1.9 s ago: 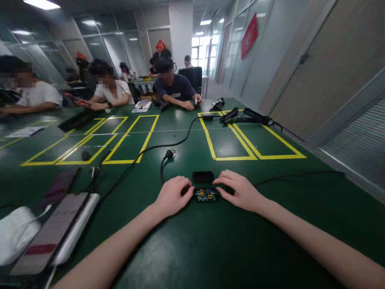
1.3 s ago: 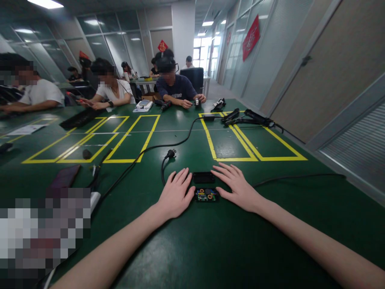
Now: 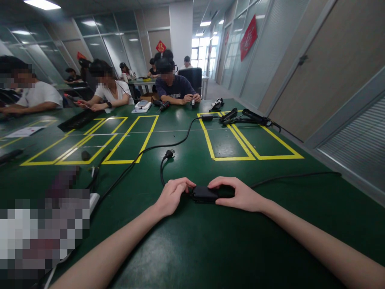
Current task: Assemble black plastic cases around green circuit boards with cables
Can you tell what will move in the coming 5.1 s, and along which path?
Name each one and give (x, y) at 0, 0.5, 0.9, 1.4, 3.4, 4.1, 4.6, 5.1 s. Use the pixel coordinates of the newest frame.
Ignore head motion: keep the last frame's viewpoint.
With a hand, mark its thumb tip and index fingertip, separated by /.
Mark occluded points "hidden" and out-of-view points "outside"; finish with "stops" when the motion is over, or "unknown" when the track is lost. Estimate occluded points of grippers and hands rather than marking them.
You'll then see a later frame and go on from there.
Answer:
black plastic case top half: (205, 193) (205, 196) (205, 191) (208, 194) hidden (276, 150) (278, 149) (278, 149)
black plastic case bottom half: (205, 201) (205, 202) (205, 198) (208, 199) hidden (274, 154) stops
left hand: (184, 182)/(195, 189) (202, 205)/(201, 191) (203, 200)/(204, 183) (209, 205)/(203, 192) (204, 200)/(209, 197) (203, 200)/(210, 193) (203, 201)/(208, 197) (203, 201)/(208, 198)

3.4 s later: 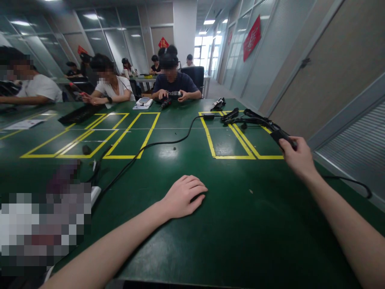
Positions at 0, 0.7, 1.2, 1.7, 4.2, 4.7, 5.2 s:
green circuit board with black cables: hidden (281, 152) (278, 154) (279, 154) (284, 152) (265, 165) (242, 180)
black plastic case top half: hidden (275, 150) (278, 149) (278, 149) (278, 149) (258, 160) (234, 174)
black plastic case bottom half: hidden (274, 154) (274, 156) (274, 156) (274, 156) (262, 167) (242, 185)

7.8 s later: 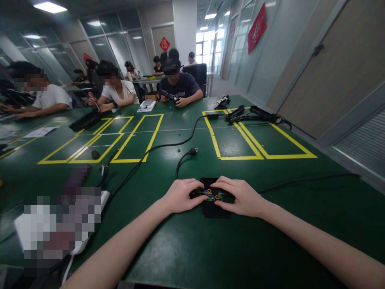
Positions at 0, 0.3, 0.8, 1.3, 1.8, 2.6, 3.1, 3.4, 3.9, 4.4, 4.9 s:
green circuit board with black cables: (212, 195) (210, 189) (211, 187) (212, 185) (212, 184) (214, 187) (213, 195) (213, 199) (214, 196) stops
left hand: (206, 197)/(204, 190) (202, 191)/(203, 185) (199, 187)/(203, 183) (203, 193)/(205, 181) (197, 185)/(202, 181) (197, 182)/(196, 187) (196, 191)/(194, 197) (196, 197)/(193, 202) (197, 198)/(196, 199) (198, 195)/(198, 197) (197, 192)/(198, 193)
right hand: (216, 200)/(210, 189) (216, 193)/(210, 185) (224, 194)/(220, 181) (226, 185)/(229, 188) (226, 183)/(226, 186) (226, 184)/(235, 195) (226, 191)/(234, 201) (224, 194)/(231, 202) (226, 195)/(223, 198) (224, 194)/(225, 200) (225, 187)/(230, 196)

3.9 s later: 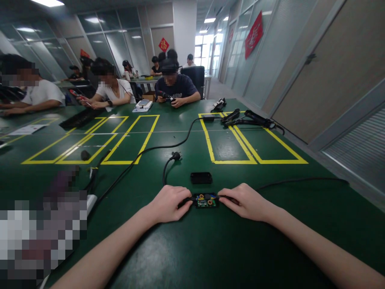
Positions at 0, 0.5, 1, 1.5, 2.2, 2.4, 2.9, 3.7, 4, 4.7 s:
black plastic case top half: (202, 177) (202, 177) (202, 177) (202, 177) (202, 185) (203, 186) (203, 186) (204, 188) (204, 190) (204, 196)
left hand: (189, 202)/(189, 204) (190, 199)/(190, 202) (190, 196)/(191, 198) (190, 192)/(192, 176) (190, 188)/(192, 189) (192, 188)/(192, 191) (190, 188)/(193, 183) (190, 186)/(191, 181) (189, 183)/(190, 182) (190, 184)/(192, 185)
right hand: (219, 199)/(216, 202) (217, 199)/(218, 205) (218, 192)/(223, 201) (218, 188)/(213, 178) (215, 188)/(215, 190) (216, 187)/(217, 193) (214, 188)/(217, 195) (214, 189)/(217, 194) (217, 189)/(218, 195) (218, 190)/(217, 196)

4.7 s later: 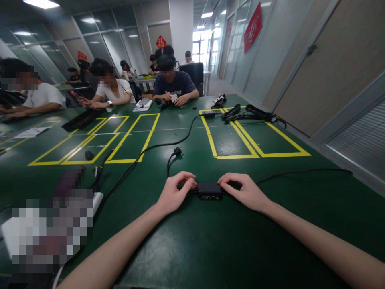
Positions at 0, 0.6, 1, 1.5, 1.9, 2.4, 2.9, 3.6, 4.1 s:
black plastic case top half: (209, 189) (209, 190) (210, 192) (210, 191) (211, 192) (211, 191) (213, 199) (207, 192) (211, 196)
left hand: (193, 179)/(195, 180) (194, 189)/(197, 184) (195, 194)/(199, 188) (194, 192)/(204, 187) (201, 201)/(203, 196) (205, 202)/(206, 193) (206, 204)/(205, 199) (211, 200)/(205, 191) (210, 204)/(202, 196)
right hand: (221, 184)/(220, 190) (224, 193)/(223, 192) (225, 194)/(225, 195) (224, 195)/(226, 195) (227, 196)/(226, 192) (213, 197)/(209, 189) (212, 206)/(209, 194) (218, 194)/(207, 186) (215, 203)/(205, 189)

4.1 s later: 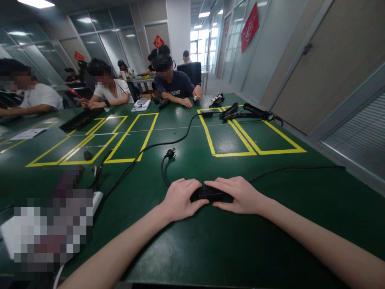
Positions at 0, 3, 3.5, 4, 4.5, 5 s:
green circuit board with black cables: hidden hidden hidden (282, 148) (214, 186) (213, 192)
black plastic case top half: (210, 193) (280, 145) (251, 157) (228, 166) (209, 174) (200, 175)
black plastic case bottom half: (210, 198) (273, 152) (271, 152) (269, 151) (198, 192) (191, 193)
left hand: (209, 201)/(200, 194) (201, 194)/(203, 191) (201, 195)/(203, 192) (202, 195)/(204, 193) (204, 199)/(206, 181) (197, 191)/(199, 179)

